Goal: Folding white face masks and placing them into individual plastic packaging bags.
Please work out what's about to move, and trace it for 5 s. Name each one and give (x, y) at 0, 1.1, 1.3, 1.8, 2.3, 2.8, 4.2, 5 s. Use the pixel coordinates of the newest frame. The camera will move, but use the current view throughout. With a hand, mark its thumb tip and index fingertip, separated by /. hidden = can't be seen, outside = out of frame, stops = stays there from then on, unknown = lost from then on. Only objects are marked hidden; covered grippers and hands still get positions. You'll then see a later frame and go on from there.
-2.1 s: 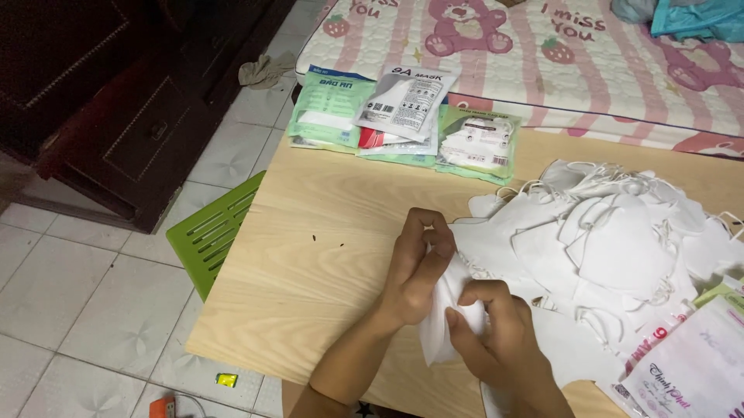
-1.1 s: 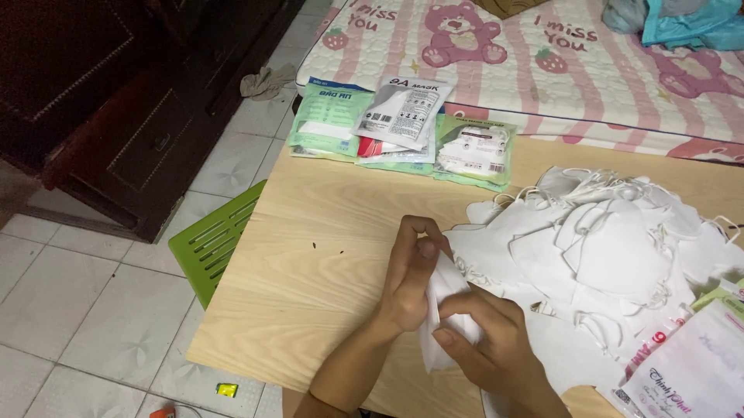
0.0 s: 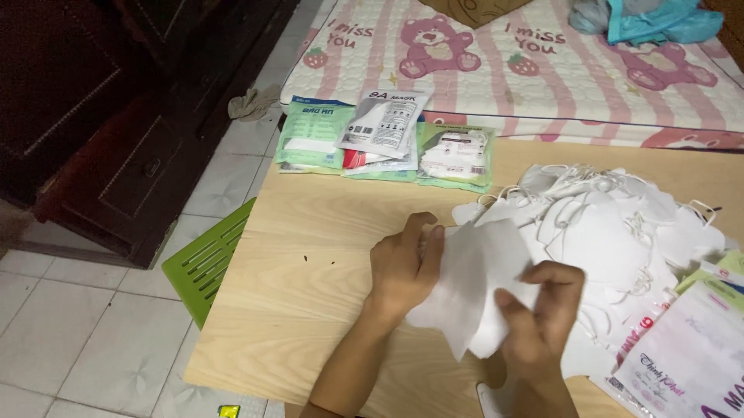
stack of folded white face masks: (479, 284) (475, 313) (468, 279) (456, 291) (453, 288) (448, 292) (422, 301) (420, 320)
left hand: (438, 234)/(433, 222) (447, 291)/(459, 259) (445, 263)/(445, 248) (444, 271)/(444, 247) (441, 268)/(443, 245) (440, 267)/(438, 251) (414, 258)/(414, 264) (418, 286)/(416, 288)
right hand: (508, 306)/(534, 277) (507, 313)/(497, 271) (488, 288)/(508, 231) (471, 284)/(479, 246) (483, 272)/(495, 255) (473, 276)/(480, 263) (409, 320)/(419, 299) (449, 297)/(455, 298)

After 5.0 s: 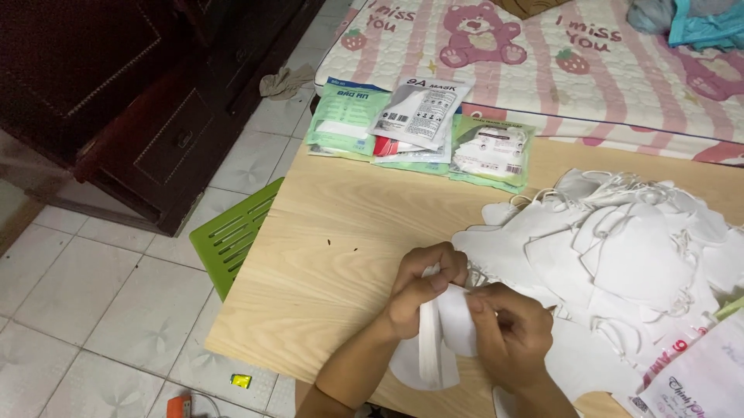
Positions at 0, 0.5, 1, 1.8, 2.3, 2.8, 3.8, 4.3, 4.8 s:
left hand: (443, 287)/(440, 289) (452, 279)/(444, 284) (441, 282)/(436, 286) (439, 278)/(440, 285) (432, 275)/(432, 284) (435, 280)/(435, 285) (427, 284)/(424, 291) (424, 287)/(423, 292) (439, 281)/(436, 286)
right hand: (473, 300)/(479, 301) (447, 337)/(447, 303) (458, 319)/(470, 302) (443, 336)/(447, 326) (463, 327)/(464, 320) (455, 347)/(445, 339) (437, 347)/(447, 344) (444, 343)/(461, 336) (445, 356)/(441, 335)

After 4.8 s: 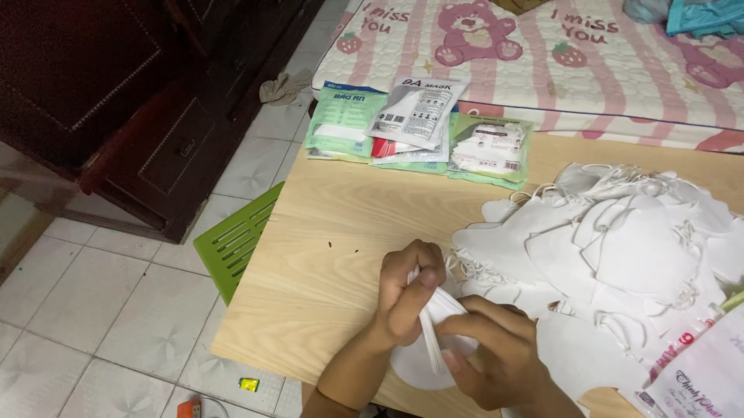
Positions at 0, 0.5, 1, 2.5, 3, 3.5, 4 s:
right hand: (444, 355)/(440, 334) (442, 339)/(447, 333) (459, 347)/(440, 333) (467, 343)/(439, 329) (424, 360)/(439, 333) (446, 335)/(460, 336) (445, 349)/(436, 327)

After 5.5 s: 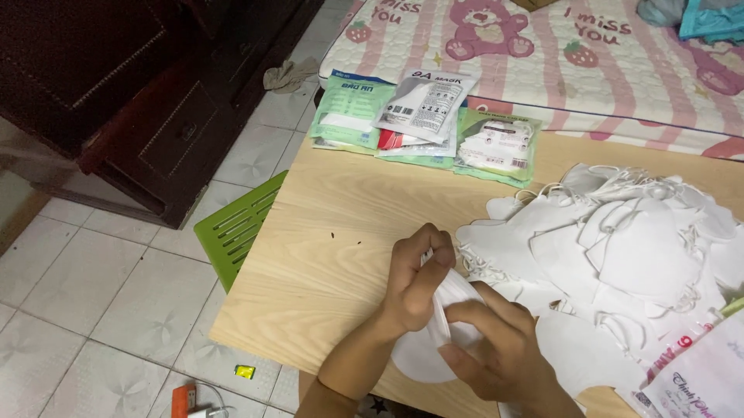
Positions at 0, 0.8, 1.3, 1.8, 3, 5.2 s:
stack of folded white face masks: (450, 302) (446, 300) (465, 288) (491, 290) (459, 274) hidden
clear 9A MASK bag with purple lettering: (707, 374) (707, 374) (707, 374) (707, 374) (707, 374) (732, 360)
left hand: (444, 262)/(444, 267) (439, 259)/(440, 267) (446, 250)/(446, 248) (481, 276)/(471, 247) (455, 282)/(461, 231) unknown
right hand: (446, 346)/(445, 320) (460, 332)/(454, 319) (454, 315)/(470, 319) (525, 284)/(551, 245) (468, 293)/(485, 269) outside

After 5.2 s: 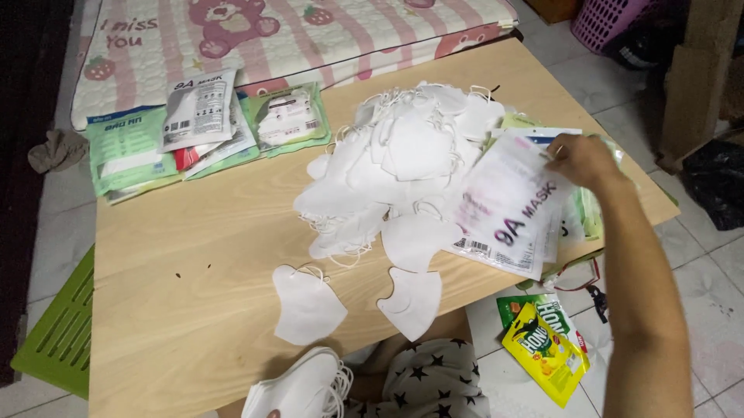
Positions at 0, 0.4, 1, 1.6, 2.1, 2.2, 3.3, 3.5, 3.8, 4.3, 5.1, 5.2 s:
stack of folded white face masks: hidden (285, 404) outside (366, 416) (391, 384) (396, 369) (358, 350) (354, 340) (347, 340) (358, 329) (374, 331) (381, 328)
clear 9A MASK bag with purple lettering: (507, 204) (411, 133) (262, 329) (269, 321) (269, 321) (268, 321) (289, 307) (292, 317) (312, 314) (332, 318) (370, 341) (383, 336)
right hand: (551, 170)/(552, 156) (502, 151)/(501, 145) (341, 319)/(324, 307) (387, 417)/(395, 410) (406, 390)/(405, 381) (408, 378)/(402, 365) (357, 357)/(354, 342) (357, 356)/(353, 345) (361, 356)/(373, 337) (387, 361)/(385, 344) outside/(436, 407) outside

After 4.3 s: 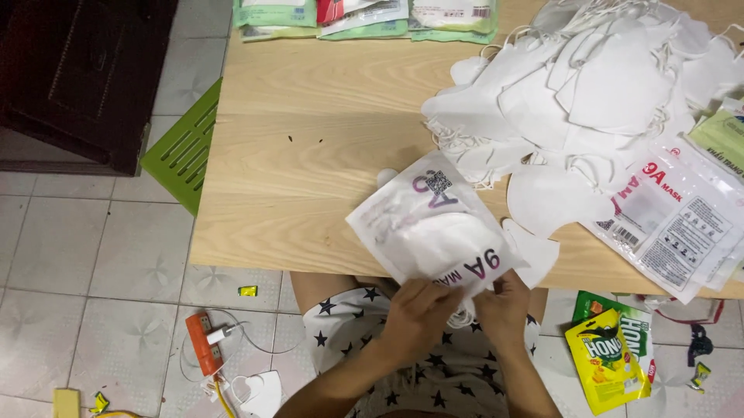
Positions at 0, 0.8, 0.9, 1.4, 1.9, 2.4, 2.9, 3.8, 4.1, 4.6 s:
stack of folded white face masks: (448, 250) (452, 256) (460, 257) (429, 257) (420, 247) (418, 241) (427, 248) (416, 236) (411, 222) (403, 265)
clear 9A MASK bag with purple lettering: (436, 230) (460, 267) (464, 266) (435, 262) (417, 242) (423, 250) (428, 258) (416, 242) (415, 233) (425, 274)
left hand: (456, 302)/(462, 290) (467, 347)/(468, 339) (439, 323)/(429, 313) (415, 279)/(406, 250) (392, 267)/(385, 241) (402, 271)/(399, 250) (410, 277)/(405, 250) (406, 275)/(393, 248) (410, 273)/(402, 247) (331, 311)/(367, 266)
right hand: (467, 292)/(471, 275) (489, 365)/(491, 350) (492, 377)/(494, 362) (475, 348)/(474, 331) (455, 307)/(453, 285) (439, 300)/(436, 281) (439, 299)/(436, 282) (431, 306)/(430, 296) (436, 310)/(435, 301) (486, 284)/(482, 281)

